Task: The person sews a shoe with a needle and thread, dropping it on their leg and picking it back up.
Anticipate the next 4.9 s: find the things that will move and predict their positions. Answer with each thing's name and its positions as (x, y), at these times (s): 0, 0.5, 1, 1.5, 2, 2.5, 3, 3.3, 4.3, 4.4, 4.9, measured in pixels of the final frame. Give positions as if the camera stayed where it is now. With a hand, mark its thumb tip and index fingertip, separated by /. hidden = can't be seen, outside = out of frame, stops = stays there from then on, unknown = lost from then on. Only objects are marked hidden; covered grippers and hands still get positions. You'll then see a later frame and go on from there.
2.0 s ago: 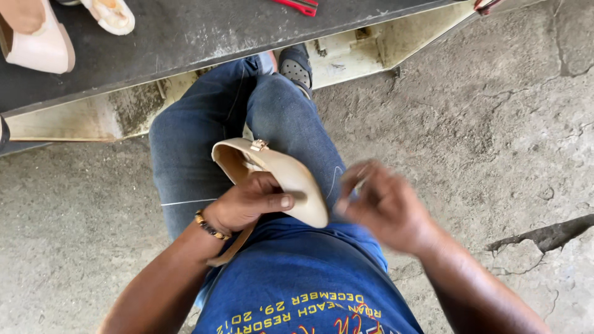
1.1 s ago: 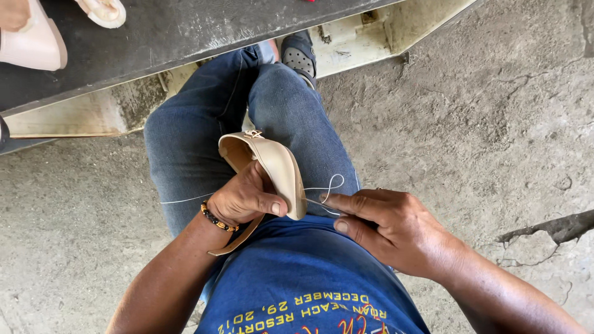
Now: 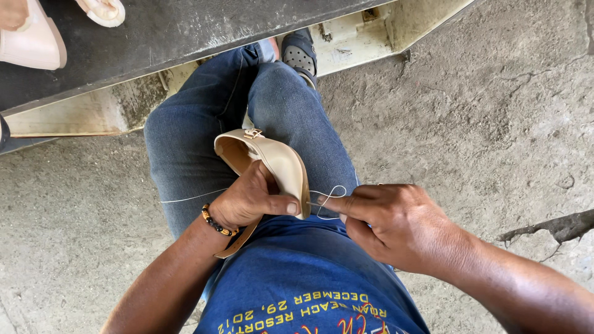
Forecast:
beige strap shoe: (269, 167) (273, 166) (271, 163) (284, 167) (275, 175) (280, 174) (281, 174) (283, 173) (282, 171) (282, 171) (285, 167)
sewing awl needle: (325, 208) (327, 200) (325, 197) (363, 171) (355, 177) (360, 182) (356, 185) (351, 188) (363, 175) (369, 167) (395, 163)
white thread: (329, 197) (324, 198) (320, 208) (359, 189) (269, 184) (253, 174) (352, 197) (352, 198) (351, 204) (351, 201) (356, 167)
left hand: (300, 208)/(299, 192) (318, 205)/(310, 191) (322, 201)/(316, 188) (299, 170)/(296, 166) (221, 215)/(218, 183) (198, 175)/(203, 170) (276, 177)/(281, 178) (299, 184)/(296, 191) (296, 183)/(288, 186) (297, 184)/(293, 183) (287, 159)/(275, 172)
right hand: (348, 215)/(321, 202) (348, 216)/(326, 196) (345, 208)/(317, 191) (381, 169)/(369, 167) (372, 177)/(361, 177) (372, 187)/(358, 183) (364, 187)/(356, 189) (362, 187)/(365, 202) (345, 189)/(399, 185) (347, 187)/(402, 179) (403, 172)/(392, 182)

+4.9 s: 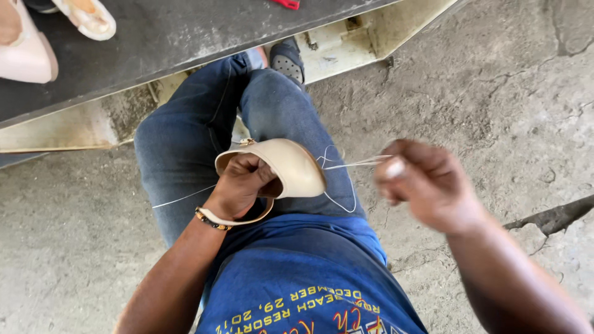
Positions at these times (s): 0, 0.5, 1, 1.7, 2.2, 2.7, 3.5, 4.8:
beige strap shoe: (277, 168) (267, 171) (268, 174) stops
sewing awl needle: (381, 159) (320, 171) (328, 178) (423, 182) (333, 182) (312, 178) (324, 190) (313, 186)
white thread: (345, 166) (315, 168) (322, 180) (323, 182) (315, 176) (306, 169) (314, 172) (311, 169)
left hand: (279, 163)/(268, 176) (200, 176)/(186, 164) (268, 191)/(267, 178) (244, 202)/(231, 213) (246, 206)/(240, 194) (281, 206)/(283, 178) (283, 212)/(278, 195) (297, 211)/(290, 209)
right hand: (388, 166)/(379, 177) (328, 183)/(323, 173) (339, 187)/(329, 184) (431, 196)/(405, 159) (332, 196)/(324, 171) (310, 190)/(304, 162) (341, 199)/(329, 189) (306, 206)/(323, 220)

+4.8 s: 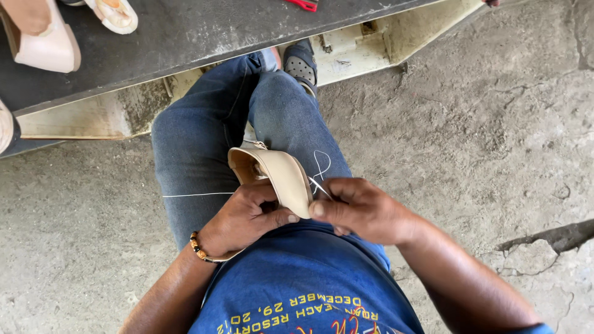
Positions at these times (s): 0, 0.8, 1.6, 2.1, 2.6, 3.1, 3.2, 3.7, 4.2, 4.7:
sewing awl needle: (321, 188) (336, 188) (354, 174) (341, 193) (326, 181) (331, 185) (332, 185) (333, 190) (337, 203) (332, 197)
white thread: (320, 172) (324, 173) (324, 177) (325, 181) (322, 173) (330, 188) (328, 188) (330, 189) (326, 193) (325, 193)
right hand: (313, 208)/(329, 222) (348, 200)/(339, 203) (354, 178)/(339, 186) (352, 204)/(344, 193) (341, 196)/(330, 198) (345, 185)/(335, 181) (347, 186)/(339, 181) (349, 192)/(340, 190) (364, 215)/(347, 219) (348, 202)/(339, 197)

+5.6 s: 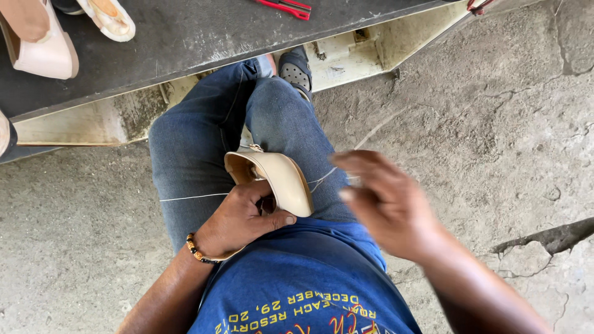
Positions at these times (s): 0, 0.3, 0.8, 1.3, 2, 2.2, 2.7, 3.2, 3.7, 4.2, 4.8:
beige strap shoe: (276, 179) (277, 179) (273, 180) (272, 182) (251, 180) (251, 179) (240, 178) (242, 177) (279, 166) (276, 157) (267, 176)
sewing awl needle: (354, 181) (397, 176) (326, 184) (381, 136) (314, 156) (304, 174) (280, 184) (278, 184) (317, 176) (328, 176) (330, 178)
white thread: (334, 170) (329, 192) (265, 194) (319, 178) (283, 171) (282, 174) (266, 171) (265, 168) (198, 171) (199, 170) (166, 186)
left hand: (293, 220)/(286, 210) (298, 215)/(282, 204) (243, 199)/(222, 219) (276, 195)/(274, 212) (243, 153)/(254, 168) (238, 161)/(233, 166) (241, 202)/(245, 154) (246, 195)/(249, 158) (307, 183)/(304, 157) (314, 174)/(310, 152) (251, 172)/(243, 158)
right hand: (346, 190)/(336, 170) (383, 185)/(377, 216) (308, 190)/(340, 190) (357, 140)/(345, 139) (318, 171)/(307, 173) (316, 186)/(307, 186) (296, 201)/(278, 177) (296, 194)/(273, 177) (349, 192)/(320, 171) (340, 179)/(319, 176) (337, 181)/(321, 172)

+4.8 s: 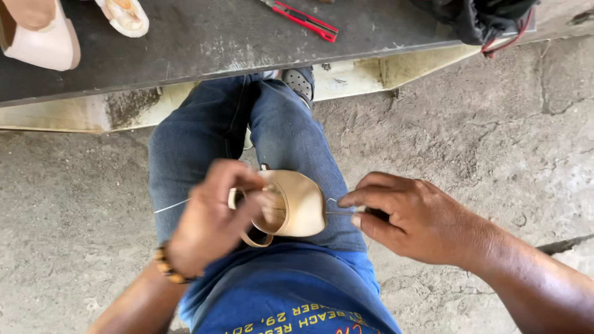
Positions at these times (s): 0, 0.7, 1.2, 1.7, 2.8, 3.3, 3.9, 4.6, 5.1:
beige strap shoe: (283, 203) (288, 220) (309, 204) (304, 204) (325, 207) (313, 202) (300, 205) (294, 208) (294, 203)
sewing awl needle: (348, 212) (351, 211) (373, 199) (371, 202) (380, 213) (406, 214) (446, 216) (349, 200) (353, 212)
white thread: (175, 205) (264, 216) (192, 207) (286, 237) (194, 226) (186, 226) (378, 203) (335, 201) (342, 207)
left hand: (265, 196)/(257, 180) (256, 218)/(268, 213) (302, 212)/(305, 195) (217, 296)/(229, 285) (320, 219)/(312, 223) (302, 208)/(293, 210) (289, 196)/(286, 206) (210, 207)/(196, 179) (284, 213)/(283, 201)
right hand: (355, 218)/(339, 205) (362, 218)/(349, 208) (385, 206)/(375, 195) (385, 208)/(371, 198) (387, 220)/(414, 229) (357, 208)/(382, 219) (454, 224)/(434, 252) (361, 214)/(349, 210) (363, 223)/(351, 225)

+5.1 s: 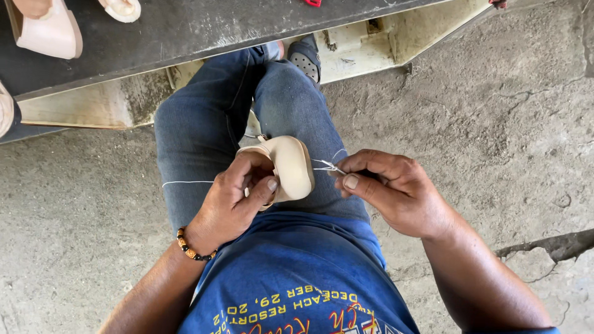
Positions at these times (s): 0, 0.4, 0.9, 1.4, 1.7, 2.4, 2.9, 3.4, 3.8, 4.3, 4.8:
beige strap shoe: (281, 168) (281, 170) (282, 169) (282, 169) (282, 169) (282, 170) (279, 170) (277, 175) (279, 166) (280, 167) (299, 163)
sewing awl needle: (336, 169) (328, 184) (331, 178) (338, 185) (336, 174) (335, 178) (389, 186) (341, 163) (355, 163) (330, 155) hidden
white thread: (325, 165) (322, 173) (328, 166) (323, 172) (323, 165) (324, 170) (339, 167) (319, 164) (320, 148) (315, 137) (167, 196)
left hand: (272, 178)/(272, 166) (275, 177)/(276, 167) (277, 176)/(274, 172) (280, 177)/(273, 169) (282, 178)/(274, 170) (279, 177)/(267, 174) (268, 178)/(261, 175) (219, 217)/(215, 230) (281, 188)/(277, 173) (242, 196)/(230, 222) (256, 194)/(253, 181)
right hand: (346, 180)/(335, 183) (337, 192)/(330, 190) (342, 189)/(334, 191) (346, 187)/(336, 181) (347, 180)/(337, 173) (347, 181)/(335, 175) (397, 191)/(375, 193) (340, 176)/(333, 155) (338, 191)/(341, 176) (313, 165)/(342, 171) (358, 150)/(357, 164)

